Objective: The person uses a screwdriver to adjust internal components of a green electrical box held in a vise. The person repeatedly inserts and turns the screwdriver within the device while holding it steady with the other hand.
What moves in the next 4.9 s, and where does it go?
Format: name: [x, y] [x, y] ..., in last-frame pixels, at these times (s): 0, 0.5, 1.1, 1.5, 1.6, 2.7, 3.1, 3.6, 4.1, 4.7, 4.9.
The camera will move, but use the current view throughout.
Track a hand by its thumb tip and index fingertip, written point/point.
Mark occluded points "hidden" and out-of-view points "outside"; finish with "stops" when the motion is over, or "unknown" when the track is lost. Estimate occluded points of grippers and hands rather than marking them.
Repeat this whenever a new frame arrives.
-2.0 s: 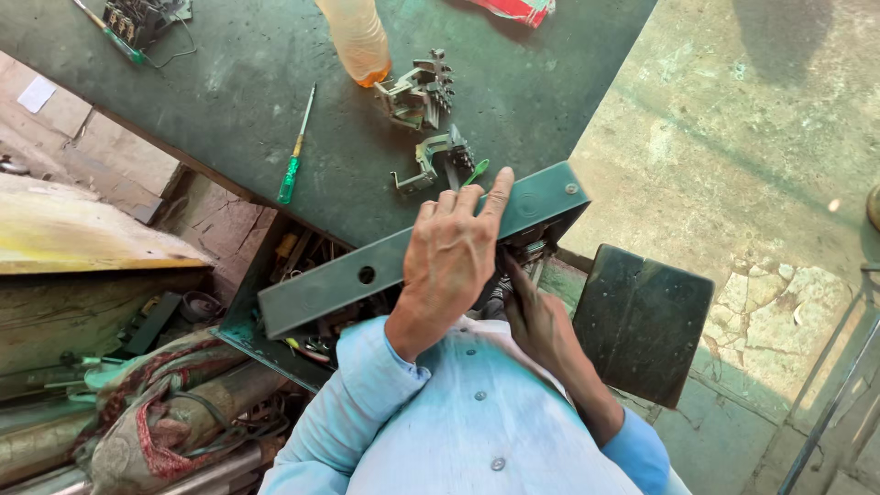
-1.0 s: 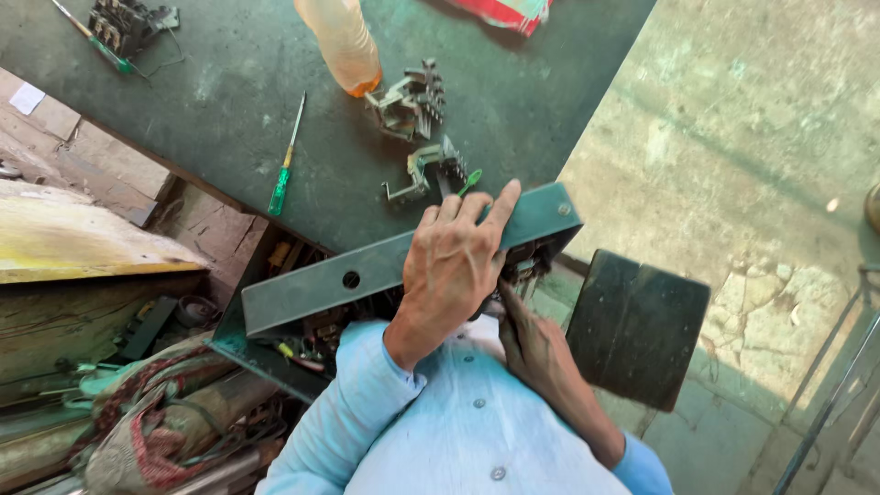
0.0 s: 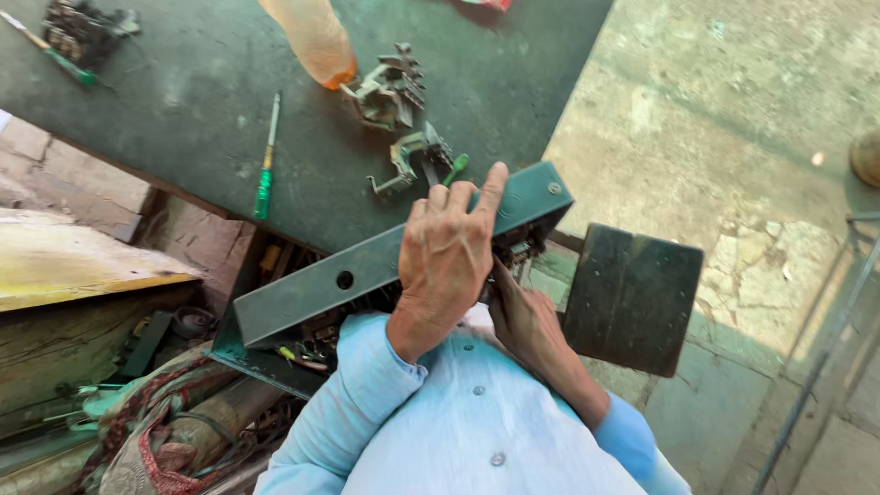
flat brownish hand tool: [496, 265] [501, 289] [509, 268] [509, 272] [506, 265] [574, 286] [588, 283] [498, 317] [480, 318] [536, 278] [524, 274]
right hand: [498, 310]/[499, 260] [514, 322]/[507, 274] [508, 296]/[508, 255] [509, 299]/[510, 254] [510, 305]/[512, 258] [592, 305]/[576, 288] [609, 296]/[582, 270] [540, 355]/[516, 339] [511, 355]/[502, 343] [538, 300]/[537, 272] [523, 301]/[526, 263]

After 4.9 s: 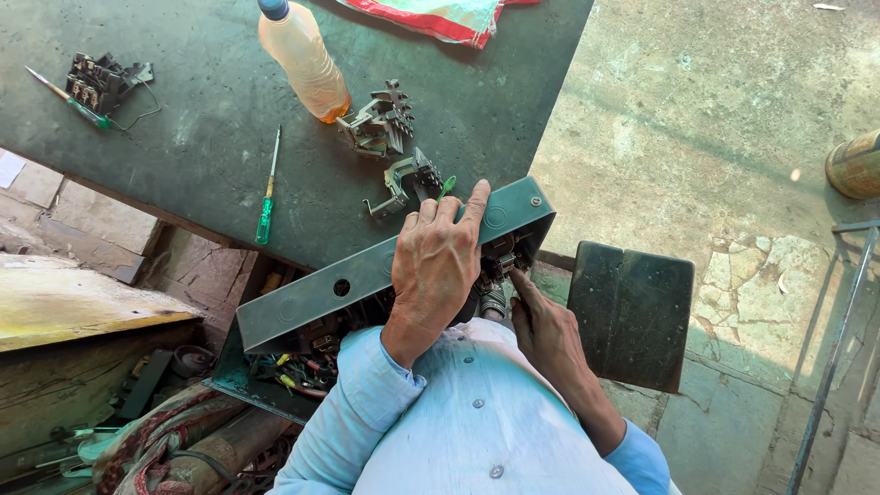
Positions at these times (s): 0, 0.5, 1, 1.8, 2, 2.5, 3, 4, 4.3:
flat brownish hand tool: [513, 275] [509, 268] [531, 298] [512, 269] [511, 270] [512, 277] [512, 266] [527, 269] [508, 268]
left hand: [473, 228]/[481, 181] [464, 232]/[481, 181] [458, 235]/[475, 180] [517, 237]/[501, 179] [517, 235]/[500, 180] [515, 233]/[499, 178] [515, 238]/[498, 182] stops
right hand: [514, 302]/[514, 264] [513, 307]/[516, 261] [547, 330]/[540, 286] [511, 300]/[513, 259] [511, 301]/[515, 261] [514, 294]/[511, 255] [510, 298]/[510, 260] [537, 304]/[530, 269] [511, 300]/[512, 260]

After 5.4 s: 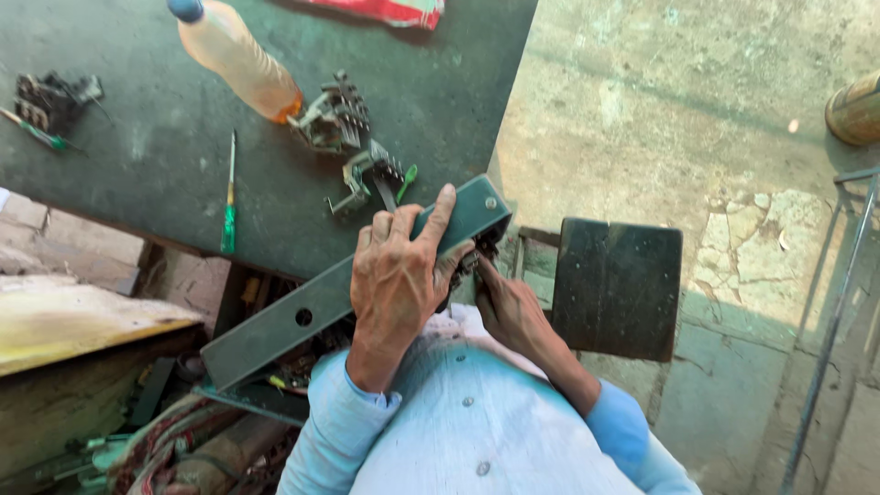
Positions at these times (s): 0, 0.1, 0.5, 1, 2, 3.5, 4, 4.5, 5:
flat brownish hand tool: [481, 265] [484, 267] [485, 274] [482, 267] [493, 252] [486, 241] [513, 263] [564, 261] [513, 276]
right hand: [489, 302]/[482, 257] [489, 302]/[483, 256] [490, 298]/[482, 253] [491, 300]/[483, 256] [500, 284]/[492, 246] [499, 287]/[489, 239] [527, 298]/[515, 255] [581, 277]/[556, 249] [511, 289]/[509, 249]

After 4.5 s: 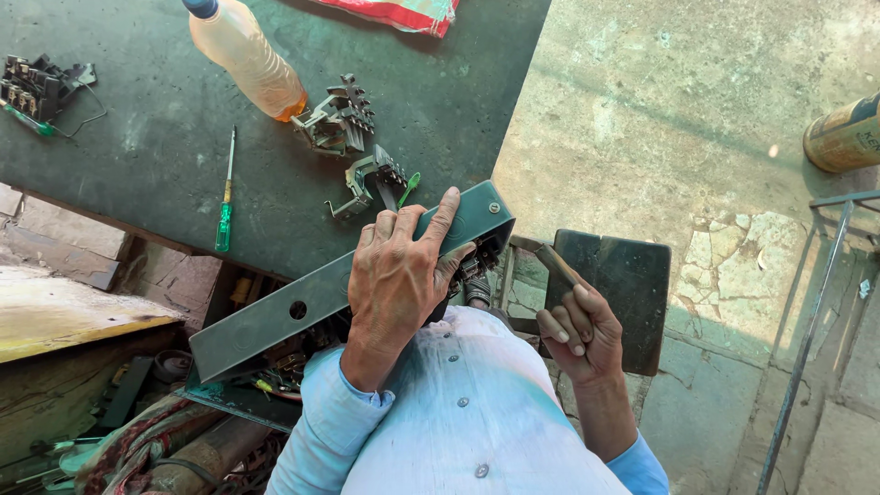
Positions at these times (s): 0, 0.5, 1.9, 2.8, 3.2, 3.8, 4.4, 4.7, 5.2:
flat brownish hand tool: [562, 271] [511, 284] [521, 274] [497, 282] [471, 272] hidden hidden hidden hidden
right hand: [580, 288]/[554, 259] [509, 297]/[507, 257] [527, 315]/[523, 274] [513, 322]/[505, 280] [471, 299]/[469, 258] [468, 291]/[464, 264] [466, 285]/[465, 267] [467, 286]/[467, 264] [468, 286]/[467, 272]

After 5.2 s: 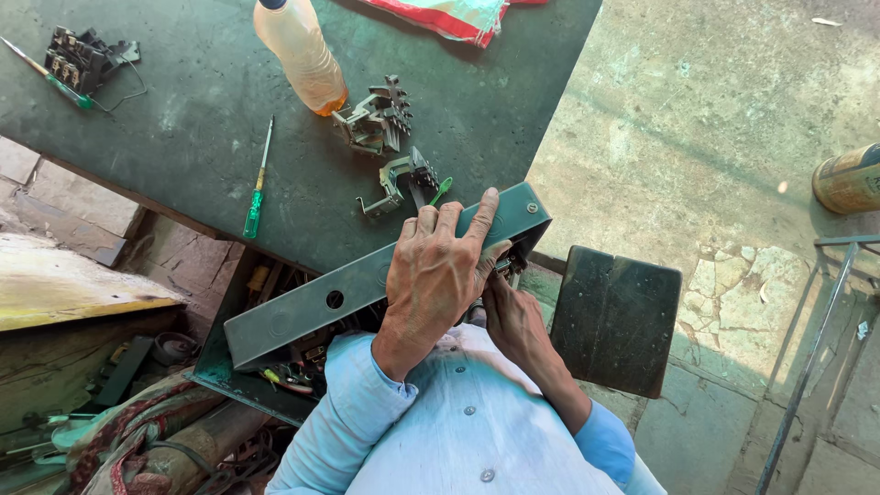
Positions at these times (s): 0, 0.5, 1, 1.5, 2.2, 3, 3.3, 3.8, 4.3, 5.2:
right hand: [486, 293]/[486, 279] [490, 303]/[492, 281] [489, 299]/[492, 291] [486, 296]/[487, 278] [513, 309]/[503, 287] [503, 304]/[502, 285] [488, 303]/[490, 274] [491, 299]/[487, 275] [489, 293]/[491, 276] [487, 291]/[489, 272]

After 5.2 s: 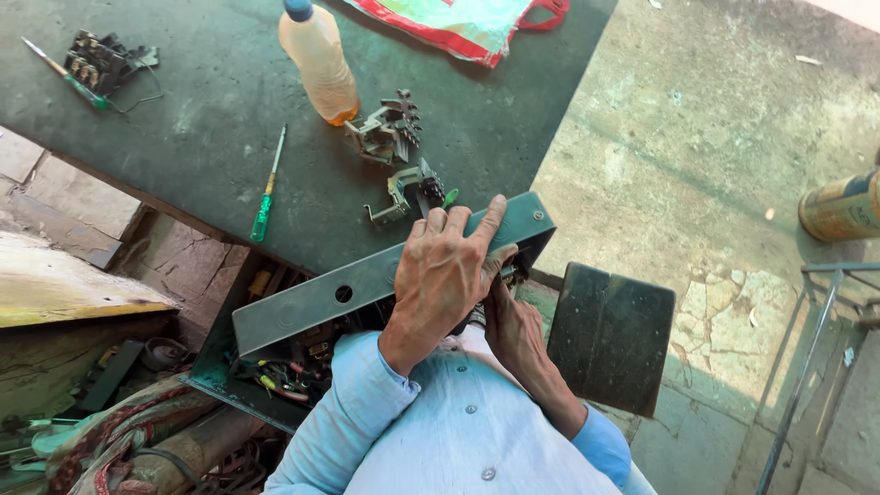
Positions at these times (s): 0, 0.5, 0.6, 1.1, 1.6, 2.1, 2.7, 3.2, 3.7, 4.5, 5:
green metal electrical box: [386, 275] [388, 280] [388, 278] [390, 282] [389, 275] [389, 272] [406, 278] [404, 271] [397, 277] stops
left hand: [513, 252]/[498, 198] [514, 253]/[500, 197] [514, 252]/[500, 200] [514, 253]/[502, 198] [517, 253]/[504, 199] [515, 250]/[505, 195] [538, 251]/[528, 193] [534, 246]/[524, 190] stops
right hand: [488, 301]/[491, 283] [488, 302]/[490, 283] [487, 301]/[489, 285] [485, 296]/[488, 283] [488, 301]/[490, 280] [502, 312]/[501, 279] [510, 285]/[507, 269] [507, 294]/[506, 268] stops

